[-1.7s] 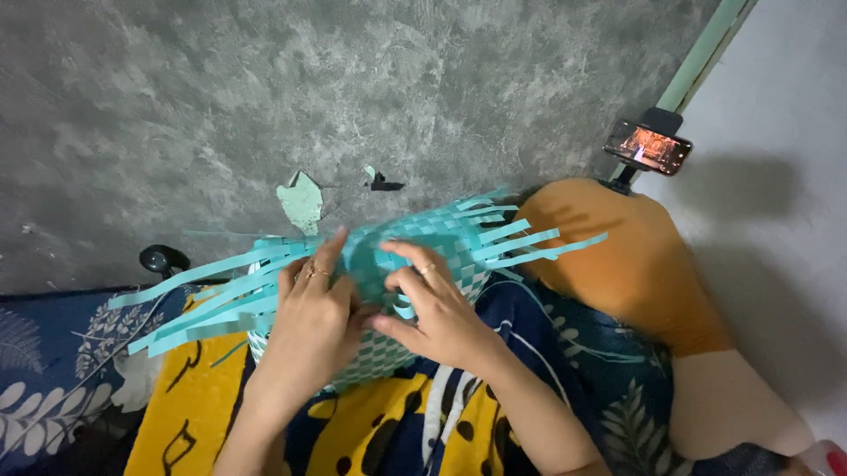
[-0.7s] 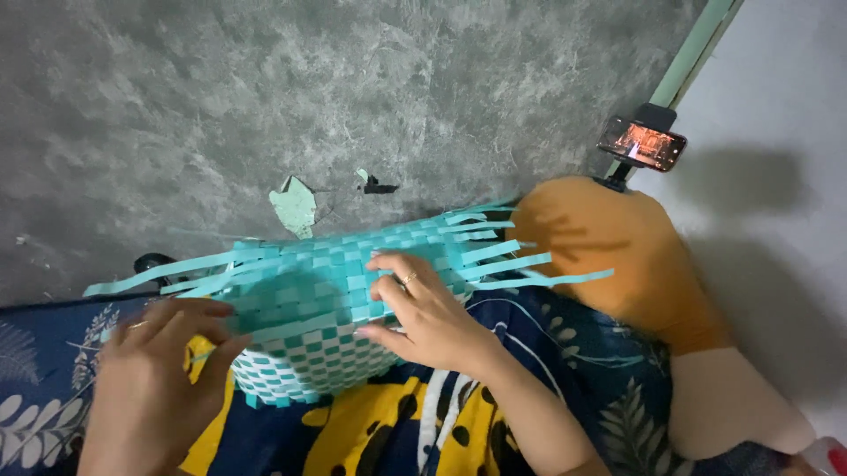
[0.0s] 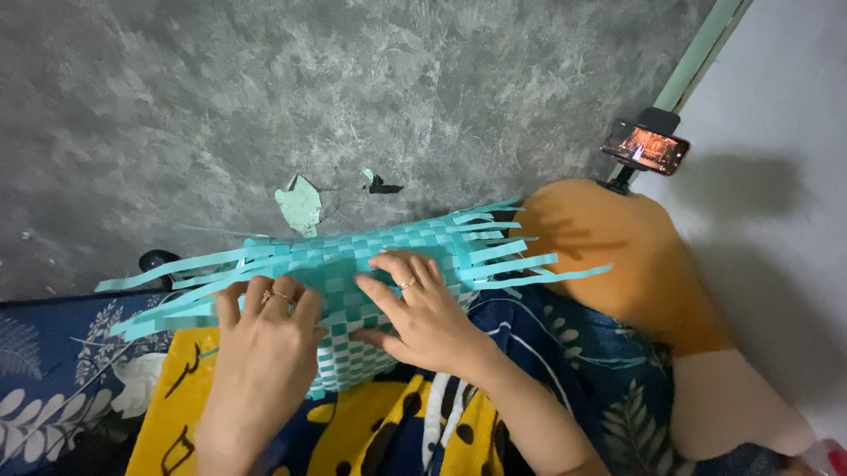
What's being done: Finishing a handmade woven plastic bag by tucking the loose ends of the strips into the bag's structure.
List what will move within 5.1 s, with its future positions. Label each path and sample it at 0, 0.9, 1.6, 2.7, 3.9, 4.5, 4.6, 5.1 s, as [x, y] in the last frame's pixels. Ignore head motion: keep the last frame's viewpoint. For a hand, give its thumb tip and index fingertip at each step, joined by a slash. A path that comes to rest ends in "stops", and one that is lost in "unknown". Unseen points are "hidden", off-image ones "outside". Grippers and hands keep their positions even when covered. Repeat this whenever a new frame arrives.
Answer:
teal and white woven plastic bag: [347, 301] [347, 305] [373, 291] [414, 275] stops
left hand: [320, 334]/[307, 312] [239, 334]/[196, 365] [272, 331]/[267, 355] [381, 353]/[378, 335] [387, 320]/[381, 258] [393, 319]/[385, 256] [391, 319]/[386, 254] [378, 313]/[376, 319]
right hand: [353, 333]/[359, 280] [362, 326]/[361, 275] [465, 281]/[468, 205] [384, 342]/[377, 333] [427, 304]/[449, 330] [442, 303]/[442, 318] [432, 295]/[430, 307] [404, 297]/[407, 291]

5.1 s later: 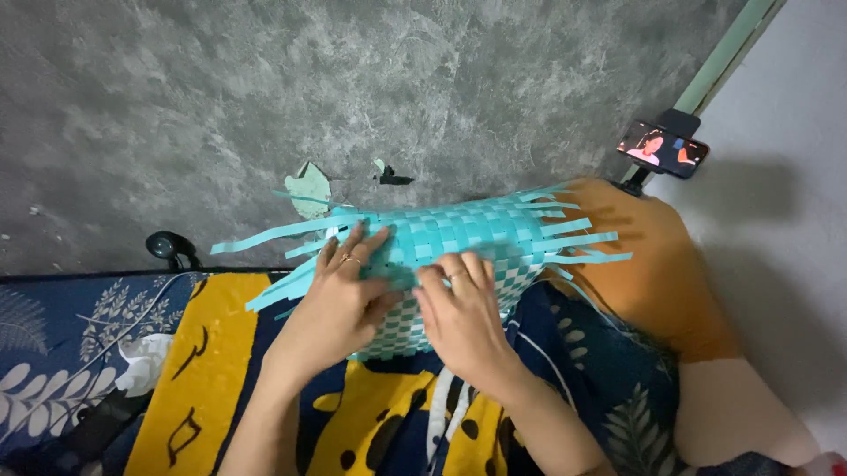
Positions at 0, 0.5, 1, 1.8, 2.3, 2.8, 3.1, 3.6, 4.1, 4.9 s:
left hand: [388, 301]/[386, 307] [289, 323]/[283, 333] [382, 331]/[396, 245] [383, 317]/[389, 244] [384, 315]/[391, 236] [383, 303]/[365, 250] [370, 303]/[336, 304] [371, 302]/[350, 291] [357, 285]/[356, 274] [329, 327]/[277, 334]
right hand: [415, 286]/[419, 280] [368, 332]/[355, 295] [403, 296]/[409, 306] [410, 289]/[428, 317] [386, 287]/[409, 308] [385, 292]/[395, 299] [399, 294]/[412, 303] [388, 287]/[410, 303] [391, 288]/[401, 295] [378, 304]/[385, 288]

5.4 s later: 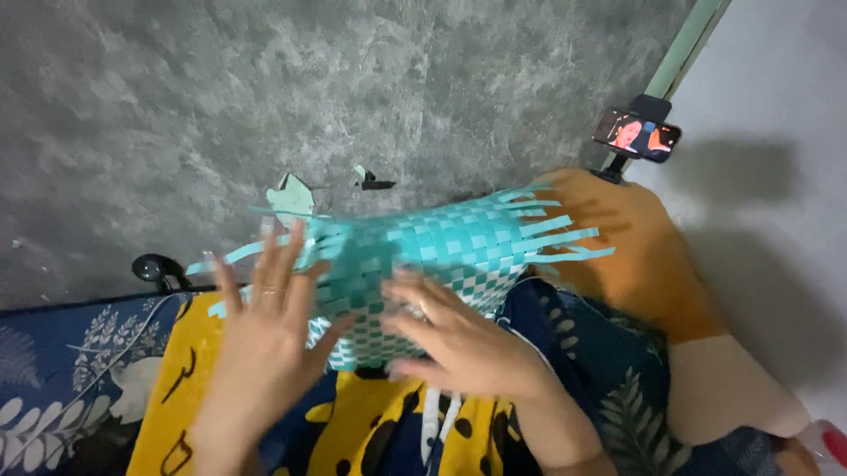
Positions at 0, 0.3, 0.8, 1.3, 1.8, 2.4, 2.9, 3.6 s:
teal and white woven plastic bag: [404, 275] [410, 280] [405, 274] [398, 274] [421, 271] [419, 279] [419, 282] [376, 286]
long teal plastic strip: hidden hidden hidden hidden hidden [638, 249] [743, 304] hidden
left hand: [350, 322]/[328, 268] [377, 314]/[359, 260] [367, 315]/[340, 227] [370, 305]/[331, 233] [447, 293]/[408, 191] [437, 294]/[403, 218] [428, 300]/[417, 203] [368, 297]/[378, 201]
right hand: [395, 369]/[382, 329] [533, 262]/[529, 208] [531, 255]/[522, 232] [530, 252]/[543, 261] [538, 243]/[543, 230] [648, 238]/[667, 236] [518, 253]/[519, 192] [551, 237]/[560, 247]

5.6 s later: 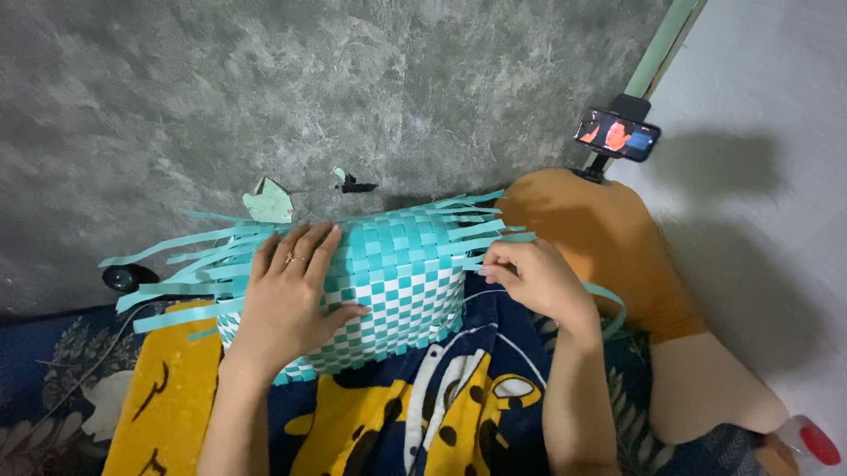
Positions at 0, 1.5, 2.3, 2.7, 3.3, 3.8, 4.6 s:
long teal plastic strip: [596, 291] [587, 285] [567, 257] [561, 252] [563, 250] [546, 248] [541, 242]
right hand: [485, 269]/[491, 279] [474, 263]/[475, 276] [453, 282]/[457, 273] [456, 261]/[459, 270] [439, 274]/[448, 277] [434, 289]/[441, 287] [448, 273]/[465, 277]

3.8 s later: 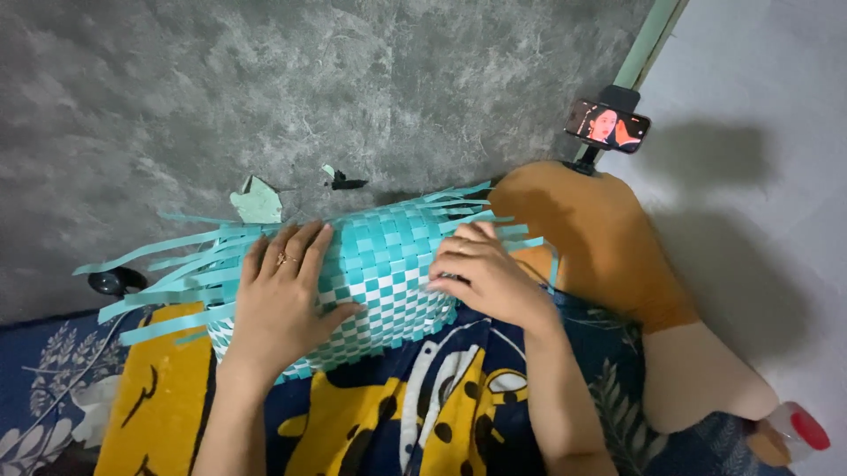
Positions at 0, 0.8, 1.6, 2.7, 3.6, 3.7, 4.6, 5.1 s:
long teal plastic strip: [540, 243] [535, 237] [527, 234] [514, 237] [428, 258] [431, 257] [462, 235] [461, 235]
left hand: [359, 307]/[327, 229] [362, 311]/[329, 228] [355, 316]/[330, 232] [355, 319]/[334, 233] [352, 317]/[333, 232] [355, 317]/[333, 231] [358, 325]/[355, 231] [355, 320]/[355, 228]
right hand: [427, 287]/[434, 284] [442, 269]/[459, 273] [442, 274]/[457, 276] [424, 272]/[425, 269] [365, 333]/[366, 337] [362, 331]/[371, 334] [431, 270]/[456, 287] [421, 271]/[440, 285]

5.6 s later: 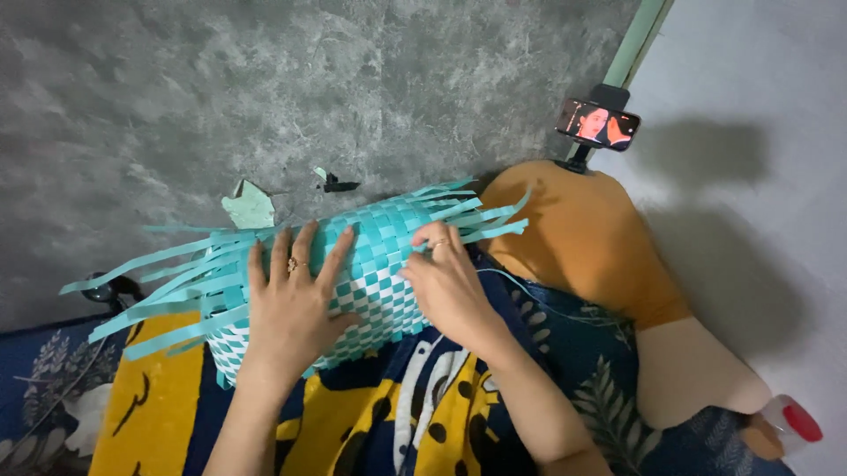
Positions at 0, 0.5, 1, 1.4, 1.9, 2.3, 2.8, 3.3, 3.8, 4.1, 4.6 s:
long teal plastic strip: [463, 227] [465, 226] [460, 232] [464, 229] [449, 241] [400, 276] [401, 281] [404, 283] [390, 282] [379, 292] [375, 295]
left hand: [351, 321]/[349, 229] [353, 322]/[351, 233] [351, 322]/[351, 233] [354, 321]/[352, 233] [355, 322]/[354, 234] [351, 284]/[353, 233] [357, 329]/[353, 239] [359, 328]/[354, 239] [354, 327]/[353, 236] stops
right hand: [404, 270]/[420, 280] [429, 267]/[439, 276] [407, 275]/[419, 281] [399, 272]/[418, 275] [382, 283]/[394, 298] [332, 383]/[347, 364] [410, 288]/[423, 299] [411, 285]/[431, 307] [382, 282]/[397, 297] [375, 287]/[395, 298] [370, 292]/[386, 298]

